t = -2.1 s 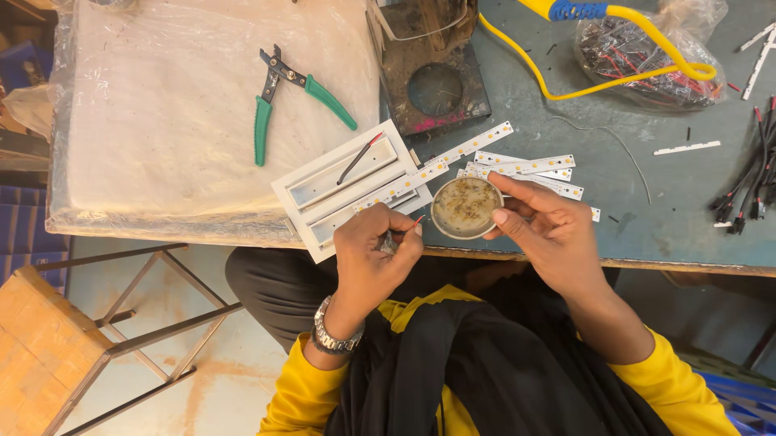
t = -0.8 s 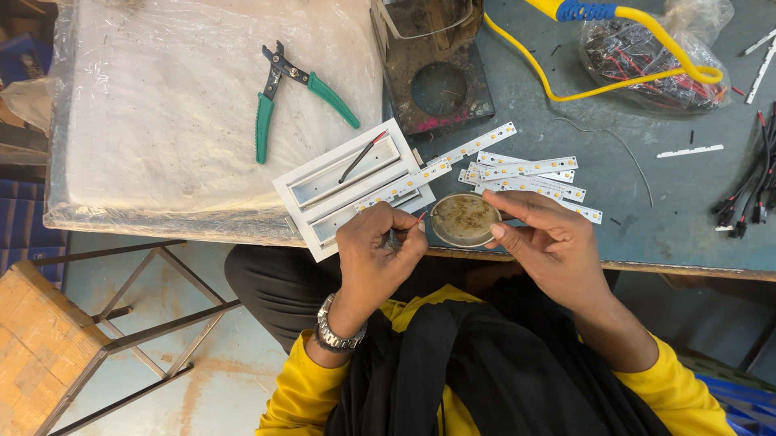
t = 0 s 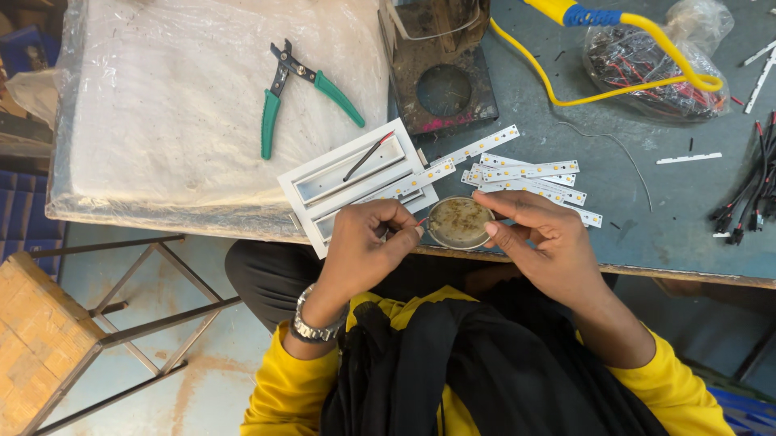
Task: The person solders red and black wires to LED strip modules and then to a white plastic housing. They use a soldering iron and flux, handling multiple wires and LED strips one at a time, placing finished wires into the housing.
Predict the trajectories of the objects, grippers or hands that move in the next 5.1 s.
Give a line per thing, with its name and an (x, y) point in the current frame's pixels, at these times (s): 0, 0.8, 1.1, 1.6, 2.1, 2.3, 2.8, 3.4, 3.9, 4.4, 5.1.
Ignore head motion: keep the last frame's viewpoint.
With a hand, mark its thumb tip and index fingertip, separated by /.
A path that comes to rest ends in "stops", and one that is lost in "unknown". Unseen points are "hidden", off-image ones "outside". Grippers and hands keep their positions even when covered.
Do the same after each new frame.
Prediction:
round metal flux tin: (460, 224) (456, 229) (456, 228) (458, 222) (460, 215) (463, 213) (462, 218) (464, 209) (465, 205) (487, 151) (480, 96)
red and black wire: (400, 230) (420, 227) (422, 225) (423, 227) (425, 227) (426, 229) (424, 221) (426, 222) (428, 222) (418, 217) (391, 236)
left hand: (413, 233)/(411, 232) (410, 234)/(405, 238) (413, 234)/(404, 237) (415, 234)/(405, 238) (416, 235)/(408, 239) (417, 236)/(410, 239) (416, 227)/(412, 232) (418, 228)/(412, 234) (420, 228)/(413, 235) (418, 225)/(410, 230) (398, 240)/(393, 237)
right hand: (490, 228)/(478, 194) (478, 214)/(456, 191) (481, 213)/(459, 189) (484, 207)/(461, 184) (487, 200)/(466, 174) (490, 198)/(469, 173) (486, 200)/(467, 176) (490, 191)/(472, 166) (490, 188)/(470, 161) (512, 140)/(499, 111) (513, 103)/(517, 59)

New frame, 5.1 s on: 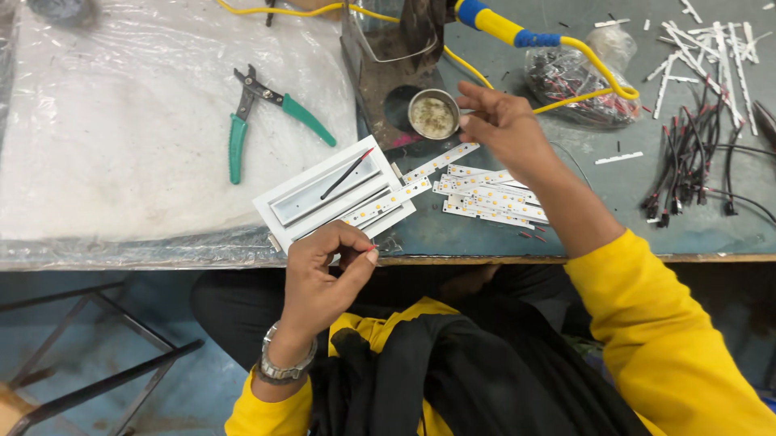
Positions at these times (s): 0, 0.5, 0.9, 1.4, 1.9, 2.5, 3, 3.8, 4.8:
white LED strip: (388, 202) (380, 201) (386, 192) (374, 205) (370, 215) (373, 211) (374, 213) (376, 209) (381, 206)
red and black wire: (364, 251) (354, 250) (354, 222) (346, 246) (340, 228) (337, 230) (339, 232) (343, 229) hidden
left hand: (371, 253)/(366, 252) (368, 248)/(365, 246) (369, 221)/(367, 218) (347, 245)/(345, 246) (349, 243)/(342, 239) (363, 242)/(360, 236) (368, 244)/(363, 238) (375, 244)/(367, 243) (368, 240)/(363, 240)
right hand: (461, 120)/(461, 82) (429, 201)/(417, 174) (427, 192)/(416, 165) (423, 196)/(409, 183) (412, 199)/(393, 189) (402, 212)/(382, 205) (405, 217)/(386, 210) (411, 213)/(394, 202) (540, 29)/(541, 41)

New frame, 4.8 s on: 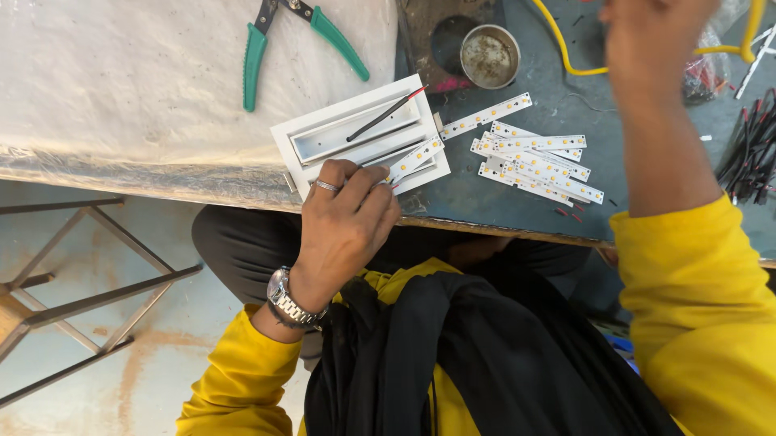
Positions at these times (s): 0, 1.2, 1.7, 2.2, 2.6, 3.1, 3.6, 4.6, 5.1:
yellow and blue soldering iron: hidden (737, 89) (600, 128) (586, 157) (570, 194) (542, 189) (536, 190) (571, 186) (579, 192)
white LED strip: (415, 160) (423, 147) (419, 139) (419, 147) (420, 159) (421, 159) (421, 159) (416, 160) (409, 168)
red and black wire: hidden hidden hidden hidden (389, 181) (392, 181) (390, 180) (378, 193) (371, 199)
left hand: (389, 195)/(384, 194) (406, 196)/(398, 195) (411, 181)/(400, 178) (401, 191)/(391, 192) (397, 198)/(393, 191) (398, 201)/(391, 196) (397, 200)/(390, 196) (391, 196)/(388, 189) (380, 190)/(374, 195)
right hand: outside outside/(742, 85) (634, 99)/(616, 107) unknown

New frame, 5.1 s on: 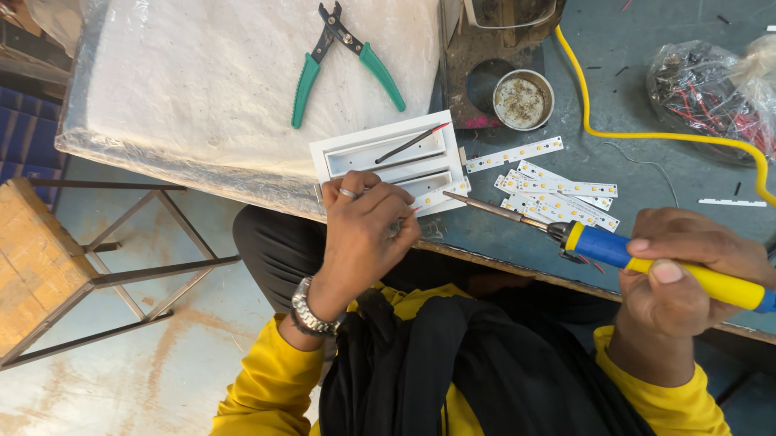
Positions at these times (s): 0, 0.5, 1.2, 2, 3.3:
yellow and blue soldering iron: (600, 246) (601, 239) (567, 245) (549, 239) (552, 239)
white LED strip: (439, 196) (436, 180) (435, 178) stops
red and black wire: (399, 222) (392, 207) (389, 206) (397, 204) (395, 208)
right hand: (661, 262)/(650, 254) (664, 256)/(692, 243) (614, 255)/(606, 240) (585, 249)/(578, 236) (592, 253)/(586, 237)

